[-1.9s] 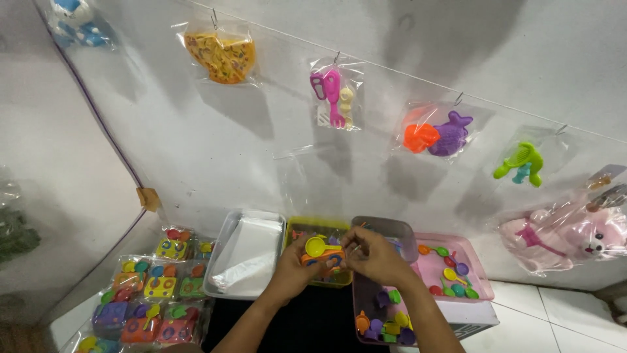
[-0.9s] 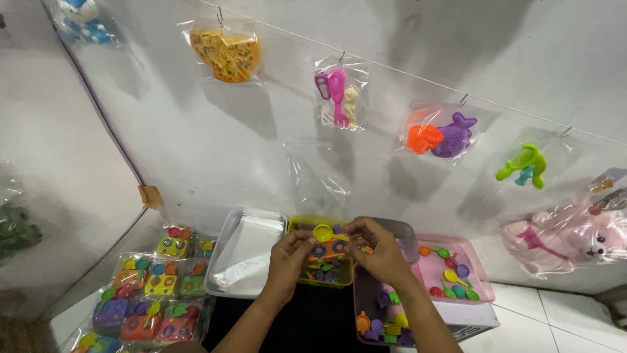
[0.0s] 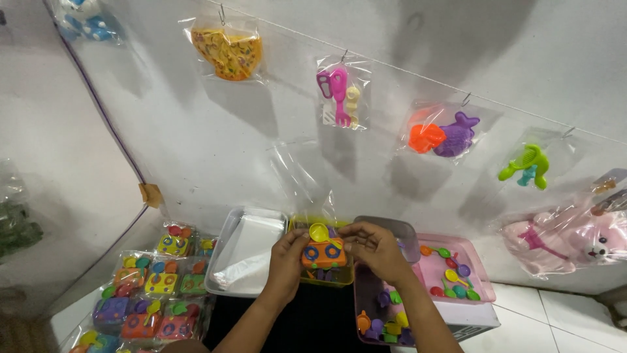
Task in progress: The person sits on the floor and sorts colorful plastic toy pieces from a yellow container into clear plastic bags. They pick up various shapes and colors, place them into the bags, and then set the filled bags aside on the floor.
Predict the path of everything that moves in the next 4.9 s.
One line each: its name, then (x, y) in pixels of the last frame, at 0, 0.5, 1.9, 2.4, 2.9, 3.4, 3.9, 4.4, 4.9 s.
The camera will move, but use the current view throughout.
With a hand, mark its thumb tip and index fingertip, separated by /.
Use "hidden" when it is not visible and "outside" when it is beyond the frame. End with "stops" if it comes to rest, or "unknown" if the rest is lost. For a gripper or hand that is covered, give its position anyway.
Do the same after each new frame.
clear bag with orange toy stove and yellow pan: (322, 246) (324, 248) (325, 254) (335, 270) (344, 284) (348, 284) (353, 285) (354, 273) (348, 266)
small green toy pot: (396, 297) (396, 297) (396, 297) (426, 217) (425, 221) (408, 230) (402, 236) (370, 243) (354, 251)
left hand: (306, 238)/(314, 234) (316, 241)/(319, 240) (316, 242)/(316, 239) (327, 256)/(328, 253) (338, 270)/(340, 270) (338, 270)/(340, 271) (342, 271)/(348, 270) (339, 264)/(347, 258) (333, 255)/(341, 245)
right hand: (346, 249)/(341, 234) (339, 257)/(336, 234) (404, 294)/(400, 293) (436, 226)/(436, 219) (432, 227)/(432, 219) (417, 233)/(414, 227) (409, 233)/(406, 227) (453, 221)/(431, 180) (370, 233)/(365, 229)

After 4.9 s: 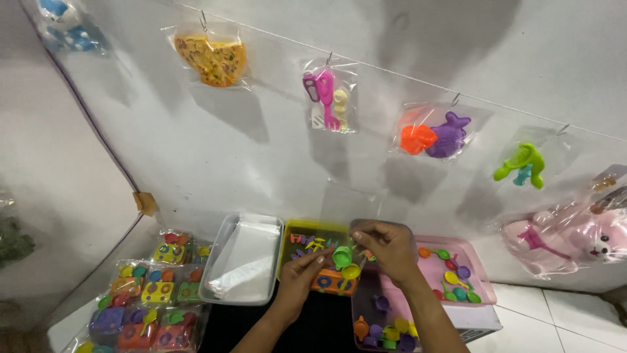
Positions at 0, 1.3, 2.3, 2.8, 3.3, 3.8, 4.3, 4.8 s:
clear bag with orange toy stove and yellow pan: (337, 273) (340, 270) (338, 269) (338, 268) (337, 264) (338, 263) (334, 260) (325, 260)
small green toy pot: (342, 257) (333, 254) (330, 253) (327, 251) (326, 246) (329, 245) (325, 248) (316, 253)
left hand: (322, 261)/(331, 251) (335, 277)/(336, 256) (329, 270)/(330, 249) (328, 270)/(329, 251) (327, 266)/(326, 245) (321, 261)/(326, 248) (319, 250)/(322, 238) (308, 242)/(314, 242)
right hand: (358, 238)/(354, 234) (347, 250)/(348, 246) (343, 250)/(336, 242) (341, 251)/(337, 242) (345, 246)/(345, 235) (348, 238)/(345, 232) (344, 239)/(338, 234) (343, 240)/(336, 236)

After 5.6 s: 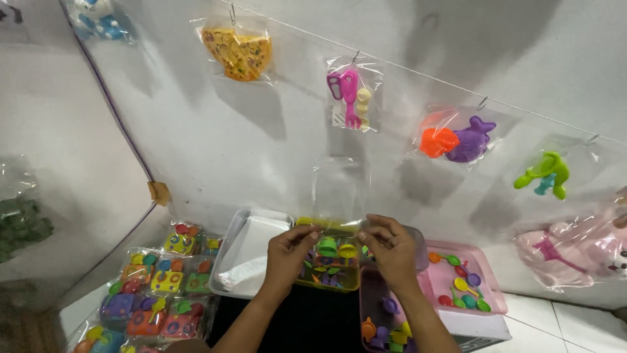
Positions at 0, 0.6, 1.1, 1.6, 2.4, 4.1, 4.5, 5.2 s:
clear bag with orange toy stove and yellow pan: (336, 250) (335, 250) (333, 250) (334, 251) (340, 248) (132, 350) outside outside
small green toy pot: (327, 247) (325, 247) (323, 247) (325, 248) (329, 235) (114, 349) outside outside
left hand: (315, 239)/(319, 230) (315, 238)/(317, 228) (315, 241)/(318, 229) (314, 243)/(314, 245) (330, 251)/(326, 237) outside outside outside
right hand: (362, 239)/(368, 218) (361, 238)/(364, 230) (356, 242)/(359, 234) (359, 247)/(360, 243) (360, 263)/(364, 215) unknown

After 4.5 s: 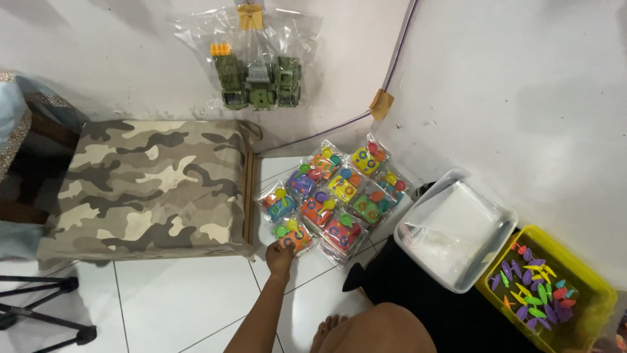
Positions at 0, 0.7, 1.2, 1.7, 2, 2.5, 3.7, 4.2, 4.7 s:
empty clear plastic bag: hidden hidden (440, 248) (436, 249) (501, 266) outside outside (459, 222) (507, 258)
left hand: (293, 243)/(281, 242) (292, 240)/(265, 237) (429, 277)/(433, 258) (416, 248)/(418, 246) (483, 249)/(478, 247) (624, 303)/outside outside (469, 210)/(476, 199) unknown

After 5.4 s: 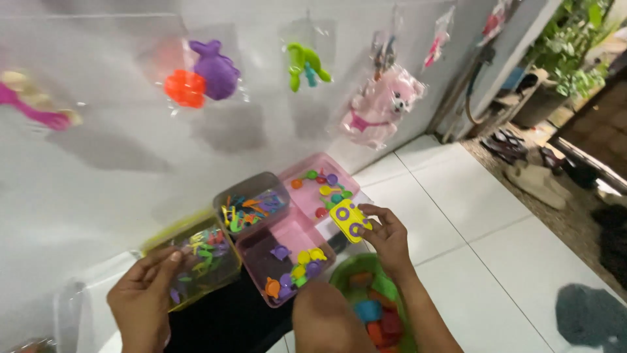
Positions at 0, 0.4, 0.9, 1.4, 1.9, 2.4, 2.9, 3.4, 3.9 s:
empty clear plastic bag: (201, 253) (149, 256) (168, 269) (163, 263) (159, 271) (171, 272) (173, 270) (165, 274) (171, 275)
yellow toy stove with purple burners: (350, 220) (217, 191) (159, 231) (151, 240) (143, 242) (158, 241) (164, 244) (143, 245) (162, 243)
left hand: (174, 259)/(172, 253) (136, 274)/(90, 252) (160, 266)/(140, 243) (148, 273)/(136, 257) (150, 272)/(144, 255) (153, 271)/(148, 255) (157, 270)/(154, 256) (155, 272)/(150, 253) (158, 272)/(157, 261)
right hand: (359, 233)/(364, 215) (239, 206)/(231, 168) (180, 247)/(171, 223) (176, 261)/(181, 223) (166, 260)/(157, 254) (179, 259)/(187, 223) (178, 262)/(171, 240) (168, 264)/(162, 258) (183, 261)/(186, 219)

